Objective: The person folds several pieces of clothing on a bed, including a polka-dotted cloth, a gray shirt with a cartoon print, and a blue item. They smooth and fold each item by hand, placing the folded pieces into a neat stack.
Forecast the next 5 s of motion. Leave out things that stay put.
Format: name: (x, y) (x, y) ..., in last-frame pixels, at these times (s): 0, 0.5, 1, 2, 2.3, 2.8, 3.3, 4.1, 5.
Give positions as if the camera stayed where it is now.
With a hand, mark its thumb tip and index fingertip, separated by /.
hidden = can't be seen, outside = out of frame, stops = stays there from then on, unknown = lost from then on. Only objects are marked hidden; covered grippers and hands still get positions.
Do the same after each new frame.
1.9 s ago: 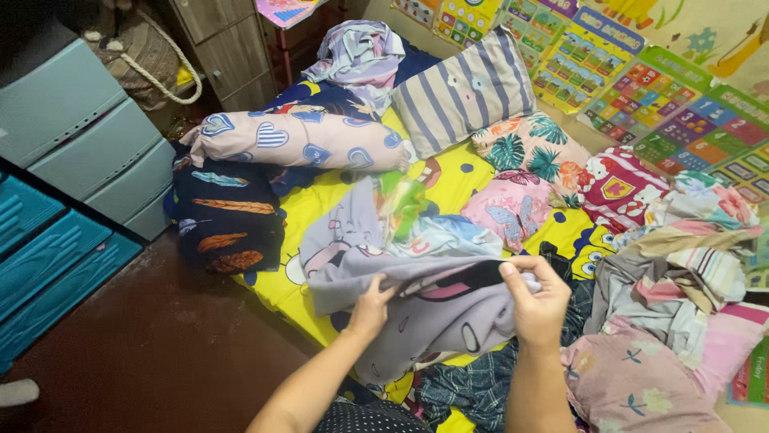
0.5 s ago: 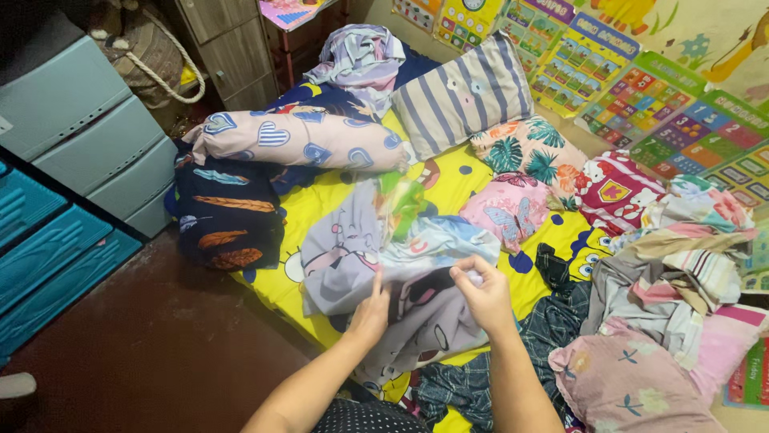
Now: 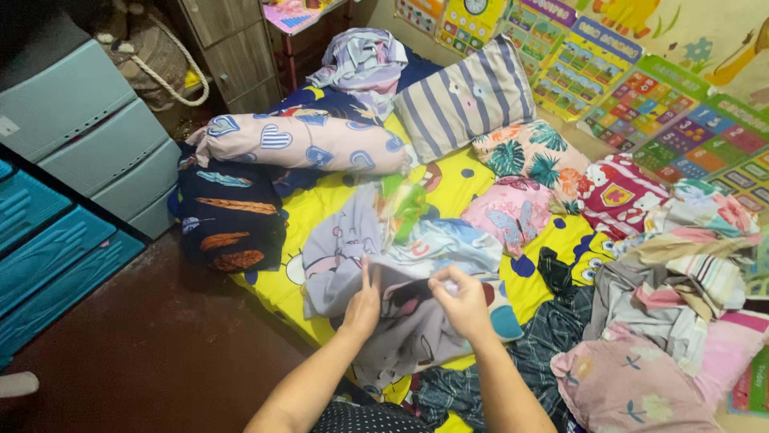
gray cartoon-print cloth: (394, 298) (407, 300) (422, 305) (449, 272) (453, 276) (437, 296) (433, 298) (368, 275) (406, 282)
left hand: (367, 297)/(374, 268) (357, 278)/(356, 265) (352, 278)/(352, 274) (385, 225)/(383, 212) (373, 232)/(372, 229) (378, 259)/(377, 248) (372, 259)/(369, 254) (412, 286)/(414, 278) (361, 247)/(342, 230)
right hand: (432, 282)/(433, 282) (488, 276)/(489, 274) (522, 272)/(524, 273) (579, 227)/(580, 220) (567, 241)/(573, 238) (548, 297)/(551, 295) (553, 287)/(556, 285) (411, 293)/(408, 278) (473, 260)/(476, 251)

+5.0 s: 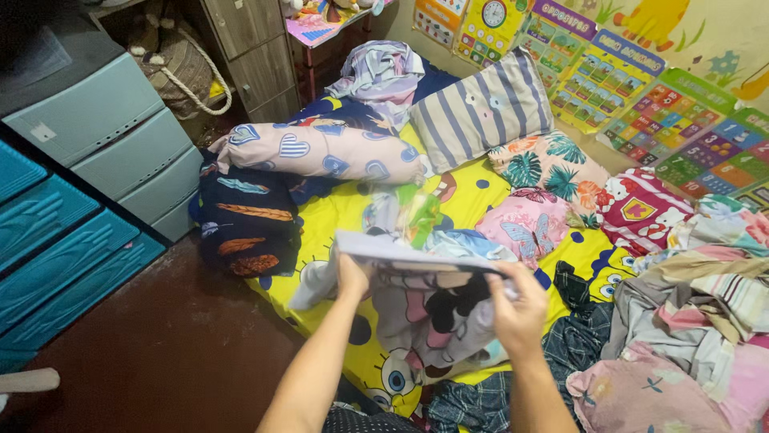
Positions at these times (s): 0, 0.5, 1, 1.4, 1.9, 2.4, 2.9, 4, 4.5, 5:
gray cartoon-print cloth: (421, 295) (440, 309) (397, 309) (416, 314) (420, 324) (423, 323) (417, 331) (423, 331) (445, 330) (452, 328)
left hand: (376, 259)/(358, 241) (329, 231)/(316, 218) (437, 307)/(439, 298) (419, 336)/(420, 328) (400, 316)/(401, 308) (385, 343)/(384, 328) (410, 330)/(425, 316) (403, 322)/(390, 295) (361, 283)/(356, 278) (361, 288)/(364, 282)
right hand: (489, 276)/(492, 267) (553, 290)/(560, 279) (464, 289)/(469, 280) (490, 295)/(491, 288) (506, 288)/(509, 281) (535, 278)/(538, 275) (506, 294)/(508, 291) (522, 294)/(524, 287) (577, 292)/(581, 289) (600, 296)/(605, 298)

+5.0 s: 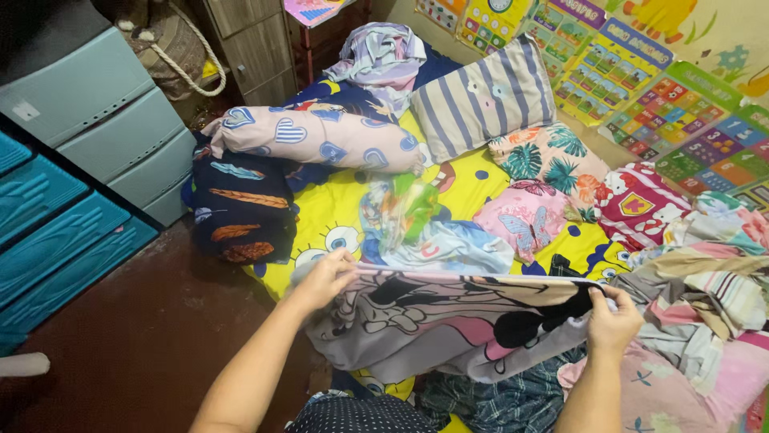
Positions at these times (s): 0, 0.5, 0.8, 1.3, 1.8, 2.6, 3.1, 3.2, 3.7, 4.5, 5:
gray cartoon-print cloth: (445, 318) (439, 308) (435, 309) (431, 256) (422, 307) (396, 323) (406, 316) (404, 315) (404, 311) (452, 330) (449, 328)
left hand: (355, 276)/(358, 270) (342, 249)/(336, 239) (337, 249)/(337, 243) (335, 138)/(326, 128) (342, 256)/(339, 253) (413, 299)/(413, 292) (396, 300)/(395, 288) (391, 295)/(389, 280) (375, 264)/(339, 230) (375, 310)/(382, 293) (397, 324)/(420, 298)
right hand: (594, 289)/(598, 291) (582, 286)/(588, 283) (567, 291)/(573, 288) (582, 252)/(588, 254) (526, 312)/(532, 309) (422, 304)/(419, 296) (429, 296)/(427, 288) (427, 297)/(426, 290) (455, 316)/(455, 307) (541, 299)/(541, 290) (510, 304)/(508, 295)

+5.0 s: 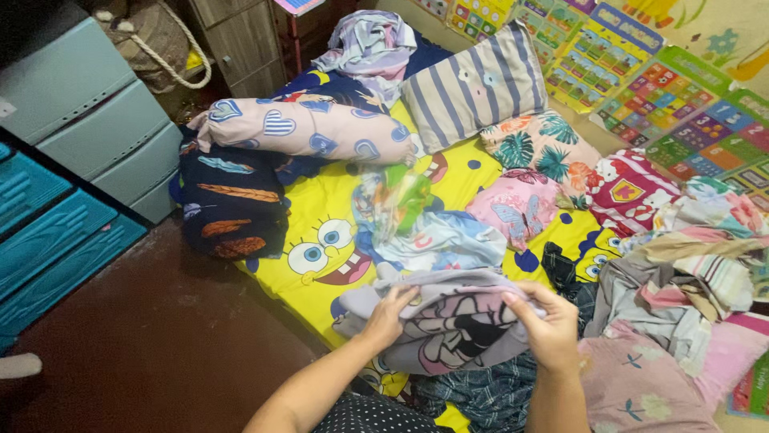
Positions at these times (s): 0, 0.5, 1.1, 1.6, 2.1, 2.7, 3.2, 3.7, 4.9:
gray cartoon-print cloth: (447, 322) (438, 328) (442, 312) (441, 310) (440, 316) (421, 325) (425, 321) (443, 310) (417, 330)
left hand: (394, 318)/(418, 292) (404, 306)/(413, 292) (361, 258)/(361, 254) (370, 258)/(365, 249) (405, 268)/(405, 258) (435, 287)/(433, 261) (394, 294)/(398, 285) (368, 266)/(368, 260) (318, 274)/(320, 278)
right hand: (509, 298)/(506, 289) (484, 312)/(481, 303) (563, 298)/(562, 294) (553, 290)/(554, 285) (523, 290)/(522, 288) (438, 287)/(438, 285) (465, 281)/(463, 280) (526, 278)/(523, 273) (475, 351)/(471, 350)

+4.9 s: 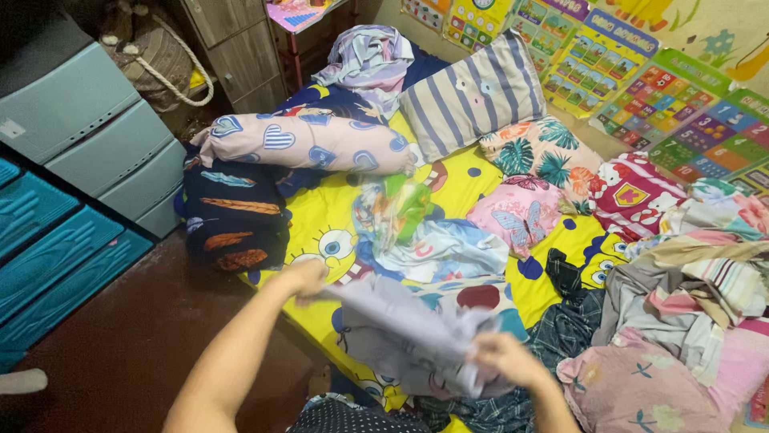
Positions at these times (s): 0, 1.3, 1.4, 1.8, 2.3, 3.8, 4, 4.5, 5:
gray cartoon-print cloth: (415, 337) (364, 272) (366, 272) (387, 291) (389, 279) (409, 301) (403, 295) (396, 284) (396, 285)
left hand: (314, 283)/(317, 287) (256, 238)/(265, 232) (258, 239)/(262, 236) (288, 226)/(293, 217) (414, 273)/(418, 261) (415, 285)/(411, 268) (430, 295)/(425, 275) (436, 314)/(433, 276) (426, 302)/(420, 270)
right hand: (473, 357)/(469, 356) (395, 346)/(398, 334) (422, 331)/(426, 321) (529, 282)/(515, 285) (431, 246)/(416, 258) (492, 260)/(463, 264) (457, 263)/(445, 264) (457, 264)/(448, 259) (438, 279)/(437, 285)

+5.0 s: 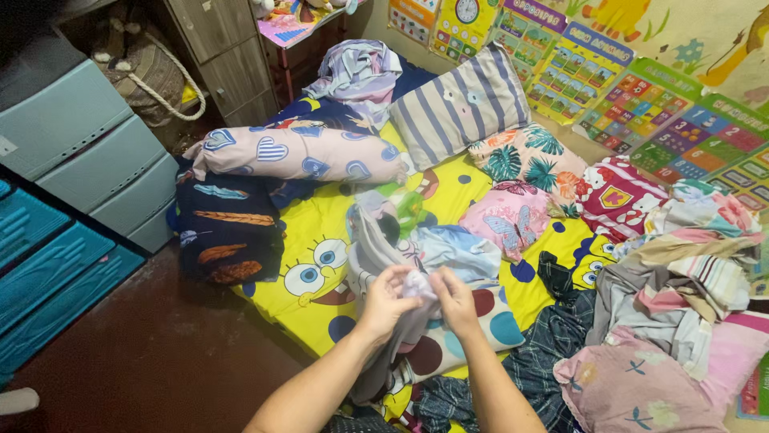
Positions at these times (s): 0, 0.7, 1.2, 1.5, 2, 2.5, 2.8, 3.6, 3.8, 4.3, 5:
gray cartoon-print cloth: (390, 286) (394, 292) (392, 281) (389, 276) (388, 283) (405, 274) (410, 274) (413, 272) (413, 272) (413, 273) (436, 263)
left hand: (420, 301)/(414, 270) (402, 277)/(401, 270) (414, 283)/(418, 275) (418, 282)/(419, 268) (426, 278)/(422, 264) (406, 312)/(404, 305) (405, 317)/(405, 311) (405, 323)/(409, 311) (402, 324)/(413, 305) (419, 338)/(426, 315) (370, 307)/(372, 308)
right hand: (432, 279)/(431, 285) (442, 269)/(436, 289) (439, 250)/(425, 258) (436, 239)/(424, 252) (442, 242)/(430, 260) (495, 229)/(471, 260) (516, 227)/(490, 256) (522, 219)/(496, 243) (525, 218)/(499, 241) (522, 216)/(496, 237) (582, 232)/(544, 241)

